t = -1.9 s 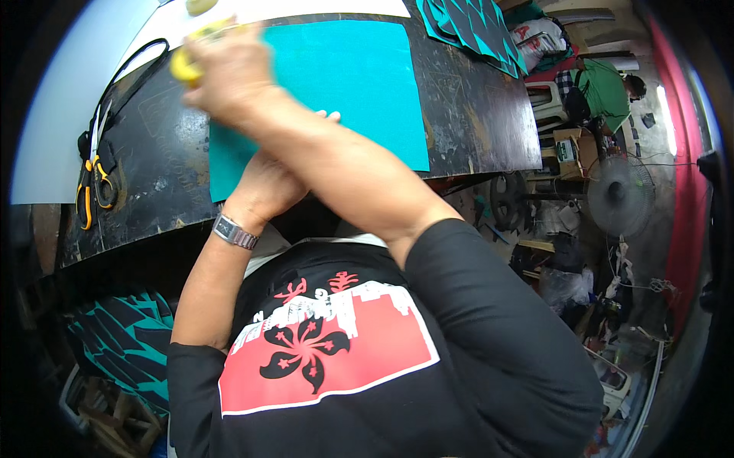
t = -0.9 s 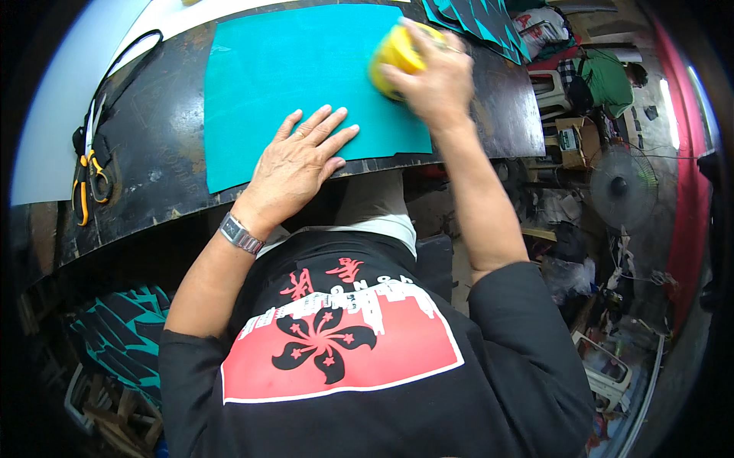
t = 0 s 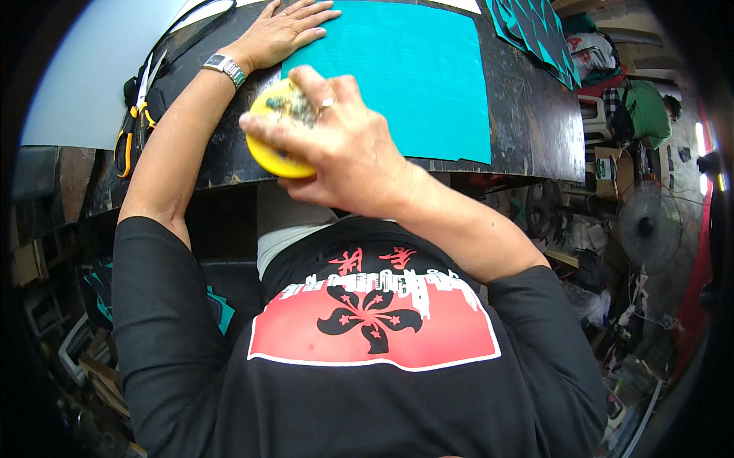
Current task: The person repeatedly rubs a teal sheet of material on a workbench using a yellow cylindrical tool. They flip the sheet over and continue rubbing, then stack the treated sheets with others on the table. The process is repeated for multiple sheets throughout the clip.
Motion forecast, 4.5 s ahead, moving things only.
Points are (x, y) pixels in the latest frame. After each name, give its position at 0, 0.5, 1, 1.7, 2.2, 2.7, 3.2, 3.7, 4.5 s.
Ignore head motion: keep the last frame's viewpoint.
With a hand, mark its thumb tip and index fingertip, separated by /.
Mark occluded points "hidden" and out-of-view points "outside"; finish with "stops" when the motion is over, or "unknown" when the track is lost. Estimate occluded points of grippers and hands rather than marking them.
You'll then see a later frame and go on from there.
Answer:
yellow cylindrical jar: (283, 128) (291, 122) (364, 96) (427, 120) (457, 122) (475, 61) (484, 69) (470, 19) (433, 3)
left hand: (318, 40)/(329, 15) (316, 38)/(329, 15) (334, 44)/(325, 16) (353, 44)/(337, 15) (377, 69)/(367, 32) (400, 80)/(400, 47) (426, 121)/(413, 62) (413, 92)/(409, 58) (350, 60)/(350, 29)
right hand: (297, 173)/(246, 131) (306, 165)/(259, 118) (361, 132)/(335, 77) (417, 150)/(416, 99) (445, 148)/(454, 97) (461, 72)/(478, 32) (469, 82)/(487, 42) (448, 15)/outside outside

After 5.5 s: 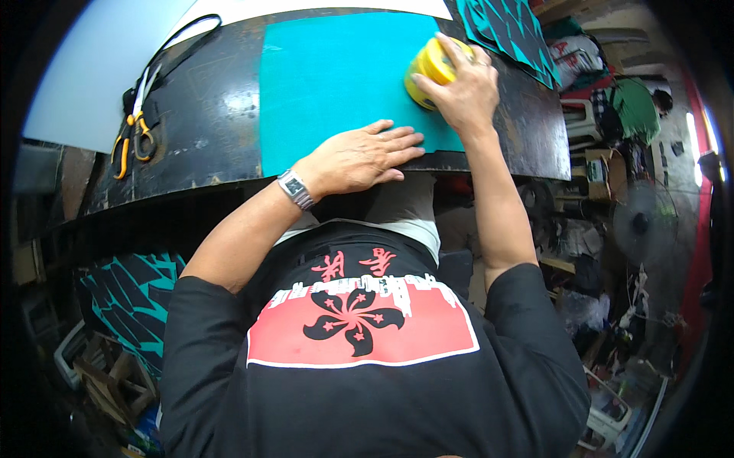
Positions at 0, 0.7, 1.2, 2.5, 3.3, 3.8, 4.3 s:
yellow cylindrical jar: (435, 73) (349, 12) (319, 55) (538, 115) stops
rectangular teal sheet with black patches: (353, 89) (349, 82) (365, 89) (386, 86) (520, 14) (502, 15) outside
left hand: (403, 179)/(422, 148) (403, 160)/(411, 129) (376, 163)/(387, 152) (253, 122)/(250, 95) (253, 140)/(245, 118) (258, 135)/(249, 114) (186, 245)/(171, 242)
right hand: (416, 77)/(437, 34) (329, 22)/outside (307, 87)/(300, 34) (451, 103)/(462, 80) (556, 42)/(581, 38) (463, 19)/(479, 20) (494, 21)/(516, 16)

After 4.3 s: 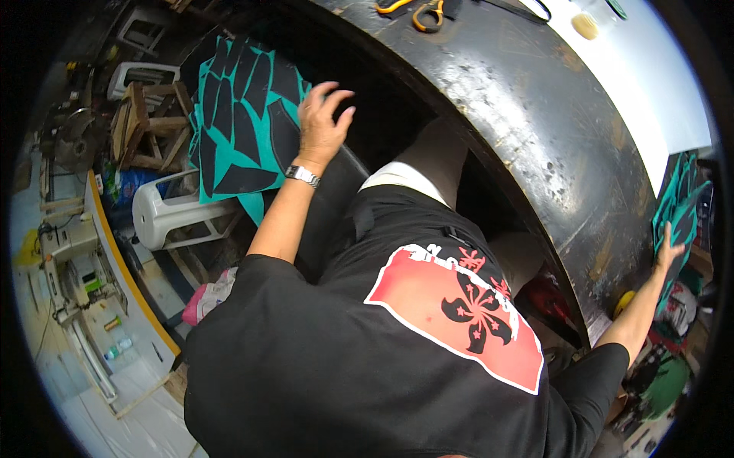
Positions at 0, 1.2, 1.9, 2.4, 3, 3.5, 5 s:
yellow cylindrical jar: (626, 306) (626, 306) (626, 306) (626, 306) (626, 306) hidden (587, 200)
rectangular teal sheet with black patches: (681, 212) (680, 246) stops
wide teal sheet with black patches: hidden (207, 152) (294, 142) (466, 143) (575, 162) (620, 196) (583, 192)
notched teal sheet with black patches: (243, 117) (206, 25) (174, 81) (168, 101) (385, 75) stops
left hand: (352, 110)/(345, 94) (70, 131)/(77, 97) (101, 139)/(106, 129) (131, 143)/(130, 131) (325, 131)/(312, 97) (547, 141)/(577, 101) (542, 102)/(562, 97)
right hand: (666, 223)/(679, 236) (590, 226)/(619, 197) (477, 155)/(478, 126) unknown

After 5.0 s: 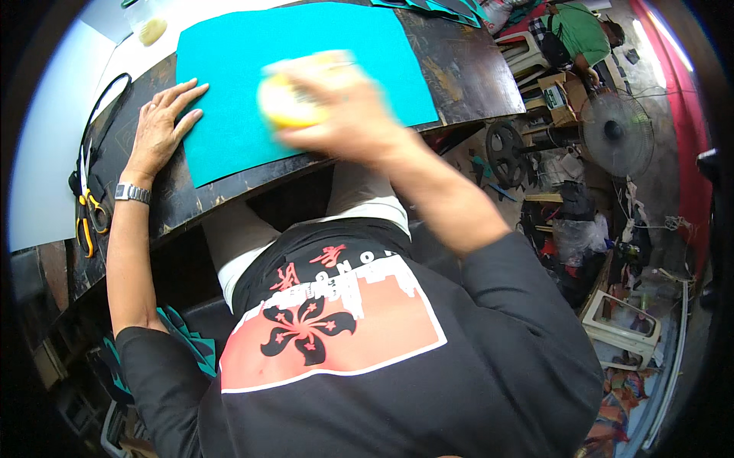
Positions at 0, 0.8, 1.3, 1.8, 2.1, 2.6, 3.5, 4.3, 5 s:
yellow cylindrical jar: (296, 97) (312, 94) (161, 131) (434, 67) (181, 122) (418, 45) (405, 33) (397, 31) (147, 70)
wide teal sheet with black patches: (304, 86) (296, 89) (302, 81) (280, 77) (283, 86) (280, 92) (268, 93) (268, 109) (256, 111)
left hand: (197, 114)/(201, 86) (207, 99)/(212, 68) (202, 98)/(207, 62) (299, 153)/(312, 112) (322, 180)/(338, 137) (321, 178)/(334, 123) (317, 170)/(330, 116) (319, 188)/(336, 143) (324, 188)/(335, 147)
right hand: (288, 137)/(278, 76) (300, 131)/(298, 69) (179, 166)/(166, 107) (415, 62)/(449, 34) (194, 151)/(177, 90) (397, 39)/(428, 11) (380, 24)/outside (369, 26)/outside (137, 89)/(143, 43)

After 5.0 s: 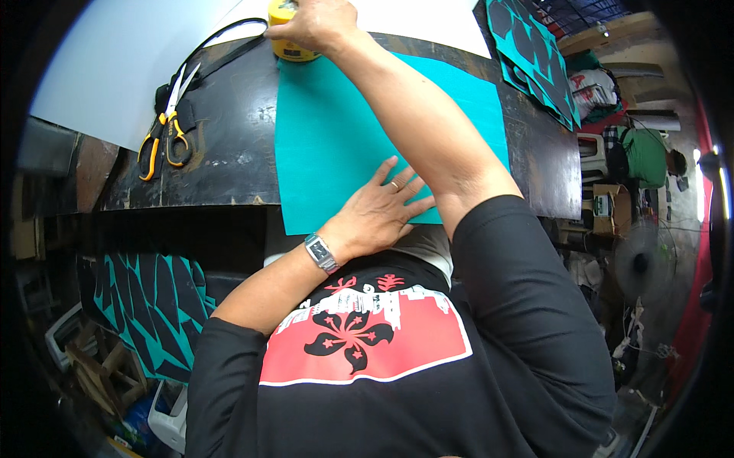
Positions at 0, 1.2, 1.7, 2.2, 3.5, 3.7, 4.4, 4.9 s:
yellow cylindrical jar: (294, 31) (479, 102) (245, 97) (503, 139) (352, 66) (247, 52) (394, 99) (508, 137)
wide teal sheet with black patches: (384, 132) (399, 139) (411, 139) (414, 138) (408, 82) (410, 84) (398, 89) (387, 91)
left hand: (413, 227)/(437, 197) (403, 221)/(434, 194) (408, 227)/(435, 197) (400, 196)/(412, 168) (415, 179)/(428, 140) (411, 174)/(431, 141) (316, 70)/(329, 44) (312, 71)/(324, 45)
right hand: (272, 43)/(294, 1) (455, 96)/(488, 69) (241, 136)/(251, 73) (485, 140)/(519, 110) (333, 85)/(350, 31) (243, 90)/(253, 38) (376, 132)/(384, 72) (495, 137)/(525, 110)

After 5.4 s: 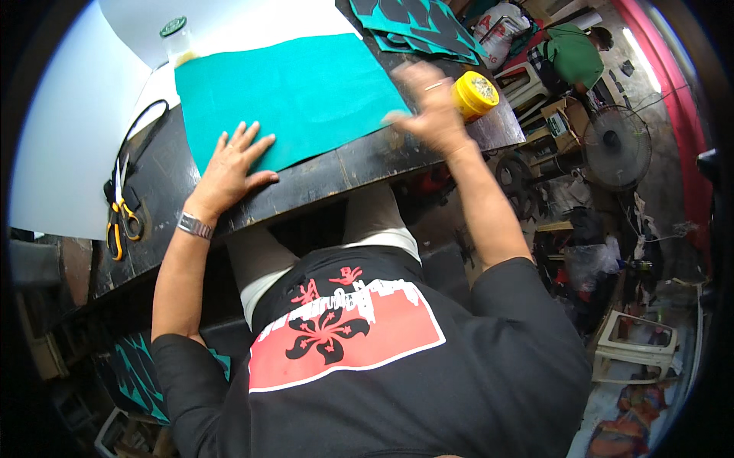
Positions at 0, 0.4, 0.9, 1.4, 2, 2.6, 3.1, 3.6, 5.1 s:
yellow cylindrical jar: (471, 97) (471, 97) (471, 97) (471, 97) (465, 98) (467, 94) (467, 92) (485, 106) (454, 90)
wide teal sheet with black patches: (289, 101) (296, 78) outside (402, 26) (417, 18) stops
notched teal sheet with black patches: (140, 372) (140, 372) (140, 372) (140, 372) (140, 372) (167, 388) (140, 443) hidden (352, 101)
left hand: (272, 176)/(269, 142) (262, 135)/(279, 128) (310, 199)/(314, 187) (312, 208)/(309, 186) (213, 245)/(207, 235) (189, 353)/(174, 352) unknown
right hand: (390, 120)/(406, 71) (397, 87)/(382, 69) outside (460, 35)/(469, 34) (475, 85)/(487, 65) (468, 78)/(487, 59) (462, 82)/(483, 61) (471, 95)/(498, 81) (422, 105)/(444, 74)

